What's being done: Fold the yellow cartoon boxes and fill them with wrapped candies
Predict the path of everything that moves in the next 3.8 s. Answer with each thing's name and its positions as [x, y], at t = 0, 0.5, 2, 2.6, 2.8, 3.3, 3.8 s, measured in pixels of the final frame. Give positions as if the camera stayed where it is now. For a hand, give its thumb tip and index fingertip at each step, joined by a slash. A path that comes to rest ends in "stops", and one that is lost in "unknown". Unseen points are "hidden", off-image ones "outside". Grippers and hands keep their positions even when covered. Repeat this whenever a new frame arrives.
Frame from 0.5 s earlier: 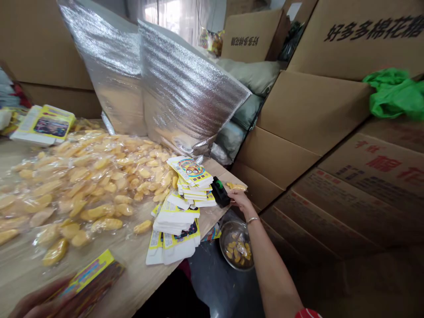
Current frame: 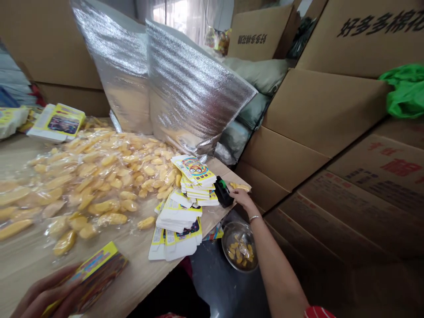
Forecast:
yellow cartoon box: hidden [87, 287] outside outside outside outside outside
wrapped yellow candy: [146, 223] [146, 223] [146, 223] [87, 284] outside [53, 317] [53, 317]
clump of wrapped yellow candies: [82, 227] [82, 227] [82, 227] [82, 227] [82, 227] [89, 247] [109, 254]
right hand: [230, 193]/[233, 196] [234, 201]/[236, 205] outside [61, 282]/[57, 291] [49, 288]/[35, 290] [103, 248]/[95, 254] [122, 250]/[114, 247]

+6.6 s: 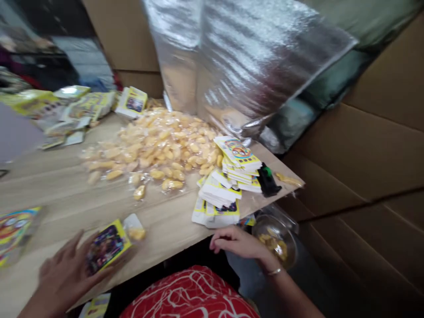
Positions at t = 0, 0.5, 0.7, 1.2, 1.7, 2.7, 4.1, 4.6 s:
yellow cartoon box: [99, 252] [85, 254] [81, 251] [74, 248] [82, 241] [77, 235] [57, 255] [69, 258]
wrapped yellow candy: [139, 193] [139, 193] [139, 193] [143, 217] hidden hidden hidden hidden
left hand: [106, 258]/[100, 235] [102, 266]/[96, 239] [99, 265]/[96, 238] [99, 262]/[98, 233] [101, 258]/[99, 230] [102, 252]/[102, 231] [101, 244]/[105, 234] [103, 239]/[99, 229]
right hand: [213, 242]/[210, 248] [127, 241]/[124, 243] [119, 238]/[111, 223] [144, 219]/[135, 220] [130, 232]/[121, 238] [129, 237]/[115, 220] [109, 242]/[93, 226] [130, 223]/[129, 231]

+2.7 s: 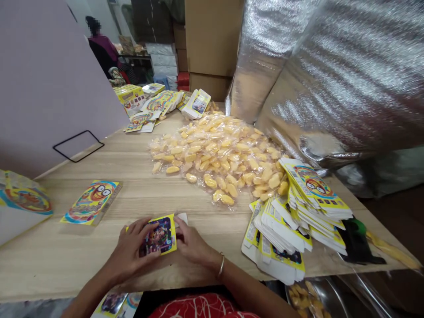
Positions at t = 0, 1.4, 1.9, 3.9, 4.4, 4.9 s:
yellow cartoon box: [154, 238] [144, 260] [176, 301] [217, 248] stops
left hand: [158, 251]/[159, 227] [162, 246]/[162, 232] [172, 251]/[164, 231] [191, 237]/[196, 229] unknown
right hand: [181, 245]/[173, 221] [168, 247]/[159, 225] [198, 244]/[193, 251] [309, 254]/[300, 239] [384, 258]/[386, 267] [355, 269]/[346, 268]

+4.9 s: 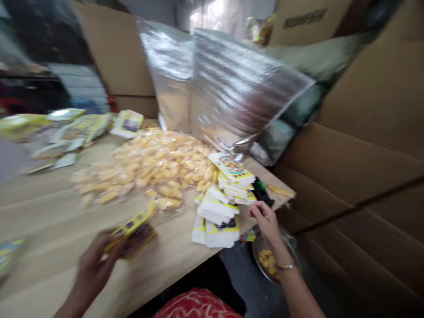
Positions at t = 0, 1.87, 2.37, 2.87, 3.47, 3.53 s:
yellow cartoon box: [132, 237] outside outside stops
yellow cartoon box: [231, 167] hidden [111, 233] [117, 288] [109, 288] [101, 287]
left hand: [122, 243]/[123, 238] [32, 261]/[2, 254] [127, 239]/[110, 224] [126, 273]/[133, 261] [110, 269]/[122, 251] [97, 266]/[118, 257]

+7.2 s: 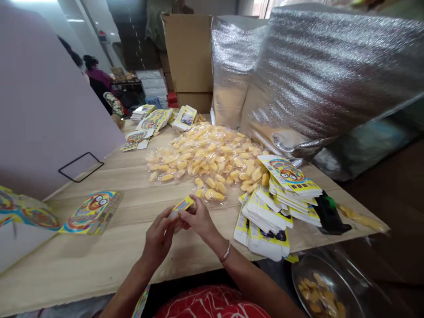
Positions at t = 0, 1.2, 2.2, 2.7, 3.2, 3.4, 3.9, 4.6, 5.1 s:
yellow cartoon box: [179, 212] [152, 220] [152, 219] [152, 221] [152, 221] [152, 221] [150, 221] [152, 219] [155, 222]
wrapped yellow candy: [199, 193] [193, 210] hidden hidden hidden hidden hidden hidden hidden
wrapped yellow candy: hidden [207, 195] [207, 195] [207, 195] [209, 195] [177, 225] hidden hidden hidden
left hand: [173, 223]/[178, 220] [179, 228]/[183, 202] [172, 219]/[179, 221] [172, 219]/[177, 225] [172, 220]/[173, 228] [173, 219]/[175, 226] [172, 219]/[175, 225] [172, 223]/[175, 222] [148, 228]/[145, 210]
right hand: [178, 211]/[187, 195] [196, 220]/[192, 209] [197, 187]/[191, 186] [176, 214]/[174, 207] [215, 204]/[210, 197] [183, 227]/[179, 222] [189, 212]/[183, 211] [170, 231]/[171, 222] [165, 254]/[155, 231]

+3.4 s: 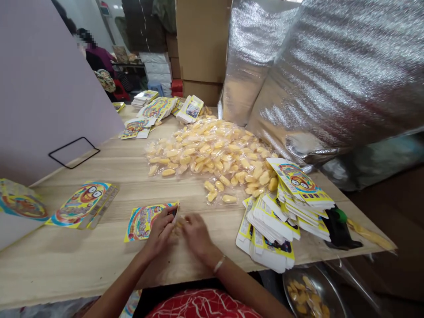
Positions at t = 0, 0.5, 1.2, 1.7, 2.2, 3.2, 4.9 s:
yellow cartoon box: [151, 222] [149, 222] [151, 220] [154, 221] [152, 220] [185, 288] hidden
left hand: [174, 221]/[176, 229] [173, 221]/[176, 228] [173, 225]/[175, 224] [146, 226]/[144, 206] [150, 244]/[153, 214] [166, 240]/[171, 221] unknown
right hand: [184, 229]/[179, 224] [191, 213]/[184, 212] [170, 232]/[170, 222] [164, 259]/[154, 232] [157, 248]/[143, 238] [201, 241]/[201, 251] [330, 250]/[321, 239]

